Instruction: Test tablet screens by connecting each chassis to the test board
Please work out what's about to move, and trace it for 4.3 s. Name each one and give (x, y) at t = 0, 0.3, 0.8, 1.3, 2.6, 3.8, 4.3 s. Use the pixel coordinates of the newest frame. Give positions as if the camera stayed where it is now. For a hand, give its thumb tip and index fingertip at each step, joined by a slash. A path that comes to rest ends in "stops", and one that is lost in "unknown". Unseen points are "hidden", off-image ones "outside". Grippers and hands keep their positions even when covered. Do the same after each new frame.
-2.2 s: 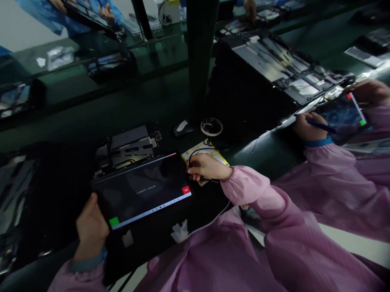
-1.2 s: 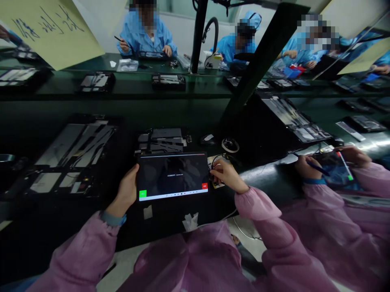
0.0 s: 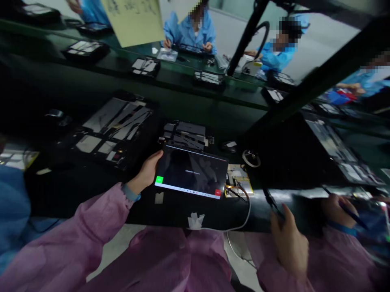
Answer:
clear protective screen film: hidden hidden hidden hidden (184, 168) (255, 185) (253, 184)
left hand: (165, 152)/(166, 151) (164, 150)/(165, 152) (163, 150)/(164, 152) (162, 151)/(162, 153) (165, 153)/(168, 151) (165, 159)/(165, 158) (165, 161)/(166, 157)
right hand: (273, 211)/(282, 206) (193, 207)/(191, 193) (174, 209)/(168, 196) (177, 208)/(172, 195) (167, 141)/(165, 143) (289, 170)/(294, 169) (287, 171)/(292, 169)

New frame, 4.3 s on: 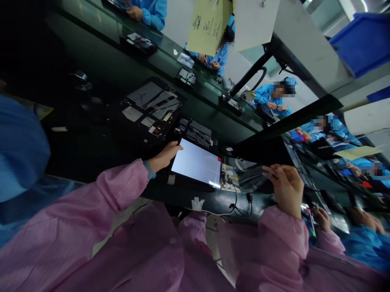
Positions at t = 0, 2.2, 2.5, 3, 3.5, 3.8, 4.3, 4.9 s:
black tablet screen chassis: (197, 164) (187, 169) (185, 166) stops
left hand: (185, 148)/(184, 146) (181, 148)/(179, 143) (225, 185)/(224, 179) (232, 188)/(229, 188) (230, 189)/(228, 191) (227, 190)/(227, 190) (223, 175)/(221, 175) (223, 174)/(221, 176)
right hand: (277, 169)/(279, 169) (240, 180)/(234, 174) (240, 194)/(237, 190) (233, 191)/(232, 191) (234, 193)/(231, 193) (232, 193)/(229, 194) (233, 176)/(229, 176) (224, 177)/(223, 175)

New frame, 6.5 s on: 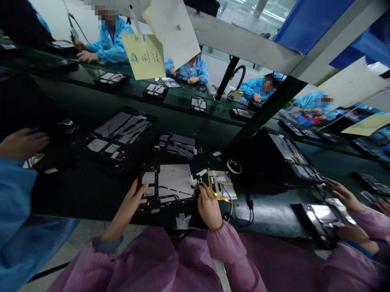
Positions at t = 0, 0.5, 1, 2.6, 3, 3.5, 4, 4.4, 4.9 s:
black tablet screen chassis: (171, 185) (192, 143) (187, 120) (152, 112) stops
black tablet screen chassis: (178, 147) (178, 147) (178, 147) (166, 185) stops
left hand: (145, 183)/(145, 176) (161, 150)/(165, 145) (164, 153)/(160, 142) unknown
right hand: (202, 195)/(197, 185) (225, 149)/(222, 151) (205, 120)/(206, 121) (184, 192)/(182, 190) (184, 192)/(182, 191) (183, 191)/(181, 190) (184, 192)/(182, 191) (181, 192)/(181, 191) (197, 191)/(192, 186)

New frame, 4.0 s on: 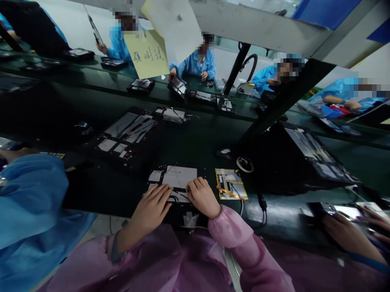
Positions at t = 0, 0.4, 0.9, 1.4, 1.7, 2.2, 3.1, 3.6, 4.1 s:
black tablet screen chassis: (174, 184) (174, 184) (175, 183) (176, 184) (175, 189) (186, 198) (180, 192) (180, 190) (183, 185)
left hand: (170, 202)/(174, 189) (178, 204)/(183, 189) (176, 203)/(181, 185) (148, 208)/(148, 190) (145, 203)/(149, 191) unknown
right hand: (191, 191)/(189, 189) (189, 191)/(188, 190) (205, 191)/(200, 185) (217, 193)/(209, 184) (222, 184)/(214, 188) (244, 190)/(230, 191) (214, 186)/(206, 178) (213, 185)/(207, 181) (213, 185)/(210, 181)

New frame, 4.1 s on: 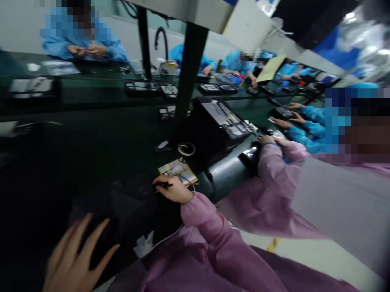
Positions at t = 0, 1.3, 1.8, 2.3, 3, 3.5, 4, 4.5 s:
black tablet screen chassis: (116, 213) (113, 202) stops
left hand: (109, 249)/(118, 231) (164, 182)/(172, 180) (159, 181)/(165, 180) (161, 181)/(167, 180) (161, 180)/(168, 179) (163, 180)/(167, 180) (164, 180)/(167, 182) (170, 178)/(170, 176)
right hand: (158, 187)/(152, 186) (176, 177)/(173, 178) (177, 172)/(167, 168) (179, 175)/(168, 173) (178, 180)/(169, 177) (178, 180)/(169, 178) (177, 182)/(168, 180) (193, 172)/(184, 168)

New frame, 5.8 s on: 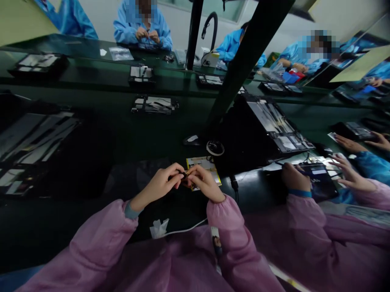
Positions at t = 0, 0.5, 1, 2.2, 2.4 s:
right hand: (188, 175)/(187, 176) (189, 175)/(186, 176) (190, 175)/(186, 177) (189, 177)/(187, 179) (205, 165)/(199, 164)

